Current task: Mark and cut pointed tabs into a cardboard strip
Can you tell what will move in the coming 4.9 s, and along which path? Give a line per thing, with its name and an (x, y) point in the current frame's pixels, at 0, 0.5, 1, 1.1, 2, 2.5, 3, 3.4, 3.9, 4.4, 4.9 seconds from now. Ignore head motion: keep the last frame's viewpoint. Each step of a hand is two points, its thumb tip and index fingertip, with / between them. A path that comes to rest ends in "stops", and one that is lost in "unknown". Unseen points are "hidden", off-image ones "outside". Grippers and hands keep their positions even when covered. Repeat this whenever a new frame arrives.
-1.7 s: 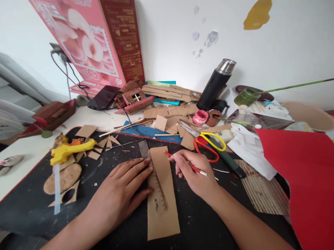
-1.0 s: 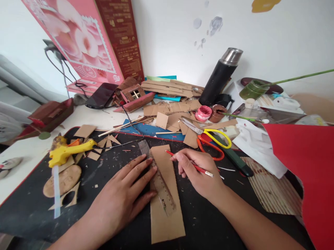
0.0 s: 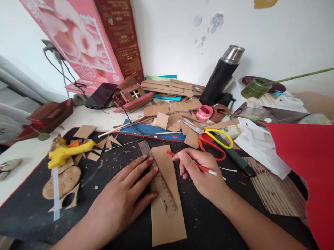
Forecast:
red pencil: (192, 163) (192, 163) (191, 164) (191, 164) (191, 164) (190, 165) (190, 164) (190, 165) (190, 165) (190, 165) (181, 162)
right hand: (178, 152)/(173, 164) (178, 151)/(174, 165) (178, 152)/(175, 167) (177, 152)/(174, 167) (177, 154)/(174, 168) (176, 154)/(174, 168) (177, 154)/(174, 167) (177, 154)/(174, 169) (177, 153)/(174, 168) (177, 154)/(173, 168) (167, 153)/(165, 166)

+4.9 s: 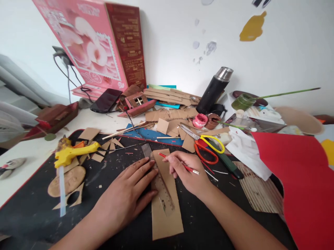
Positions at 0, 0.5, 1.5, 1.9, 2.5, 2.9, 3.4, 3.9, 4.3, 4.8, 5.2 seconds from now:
clear plastic ruler: (157, 178) (157, 178) (157, 178) (157, 179) (151, 183) (149, 188) (148, 189) (144, 190) (143, 191) (139, 202) (132, 211)
red pencil: (180, 163) (171, 164) (179, 172) (181, 175) (190, 165) (193, 163) (193, 161) (191, 162) (192, 158) (190, 160) (190, 161)
left hand: (154, 189)/(159, 170) (154, 189)/(161, 169) (154, 188)/(160, 169) (154, 188)/(159, 170) (153, 186)/(155, 170) (151, 181)/(152, 173) (151, 180)/(152, 177) (150, 180)/(151, 179) (149, 182)/(152, 177) (126, 232)/(147, 191) (119, 209)/(141, 198)
right hand: (168, 155)/(165, 167) (159, 160)/(154, 163) (165, 163)/(164, 176) (168, 165)/(165, 178) (181, 154)/(173, 166) (187, 152)/(175, 160) (188, 153)/(175, 160) (185, 153)/(174, 159) (186, 149)/(176, 157) (181, 152)/(176, 160) (181, 152)/(175, 161)

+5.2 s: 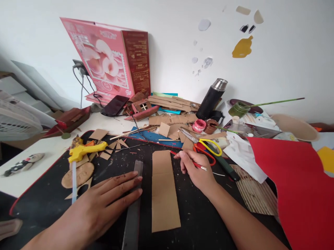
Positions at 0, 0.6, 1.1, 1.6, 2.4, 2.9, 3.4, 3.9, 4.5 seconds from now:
clear plastic ruler: (134, 203) (141, 188) (139, 180) (135, 179) (136, 182) (165, 188) (166, 185) (171, 185) (170, 183)
red pencil: (188, 160) (189, 160) (189, 160) (191, 159) (191, 160) (197, 156) (193, 158) stops
left hand: (123, 201)/(143, 192) (130, 182)/(151, 173) (136, 171)/(148, 167) (129, 174)/(142, 168) (129, 177)/(143, 171) (154, 182)/(170, 174) (158, 176)/(170, 169) (164, 180)/(173, 174) (161, 179)/(172, 172)
right hand: (180, 151)/(175, 161) (181, 150)/(175, 161) (180, 149)/(175, 162) (183, 147)/(177, 162) (182, 148)/(177, 163) (189, 144)/(181, 157) (186, 146)/(179, 160) stops

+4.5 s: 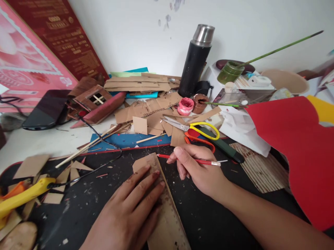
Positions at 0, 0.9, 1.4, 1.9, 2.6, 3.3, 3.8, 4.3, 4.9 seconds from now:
clear plastic ruler: (166, 201) (166, 205) (166, 205) (166, 206) (165, 206) (168, 206) (168, 206) (167, 205) (165, 229)
left hand: (154, 201)/(166, 184) (156, 201)/(167, 184) (155, 201)/(166, 185) (155, 201)/(164, 186) (152, 201)/(162, 186) (159, 227)/(174, 207) (159, 228)/(174, 206) (159, 225)/(174, 205) (161, 209)/(169, 195)
right hand: (174, 147)/(169, 165) (175, 145)/(170, 163) (175, 146)/(172, 166) (176, 144)/(175, 168) (174, 145)/(175, 171) (174, 146)/(175, 169) (173, 146)/(174, 169) (174, 147)/(175, 172) (178, 150)/(176, 169)

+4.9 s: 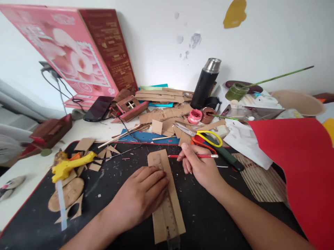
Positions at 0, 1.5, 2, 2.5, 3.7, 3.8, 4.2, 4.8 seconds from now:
clear plastic ruler: (166, 202) (158, 202) (154, 198) (151, 194) (148, 191) (148, 191) (147, 188) (146, 188)
left hand: (165, 187)/(172, 180) (152, 186)/(158, 176) (151, 184)/(156, 174) (151, 183)/(157, 172) (149, 176)/(155, 160) (151, 178)/(155, 161) (151, 176)/(156, 159) (150, 174)/(156, 158)
right hand: (182, 143)/(180, 161) (179, 147)/(177, 163) (176, 149)/(175, 164) (177, 148)/(175, 164) (176, 150)/(175, 166) stops

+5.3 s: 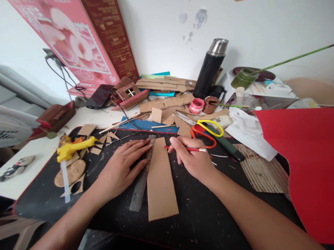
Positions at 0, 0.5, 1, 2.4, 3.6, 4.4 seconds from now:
red pencil: (185, 149) (185, 149) (185, 149) (183, 148) (177, 147) (172, 146)
right hand: (170, 137)/(170, 154) (170, 138)/(170, 155) (170, 138)/(171, 154) (169, 138)/(168, 152) (166, 141)/(163, 153) (161, 142)/(158, 149)

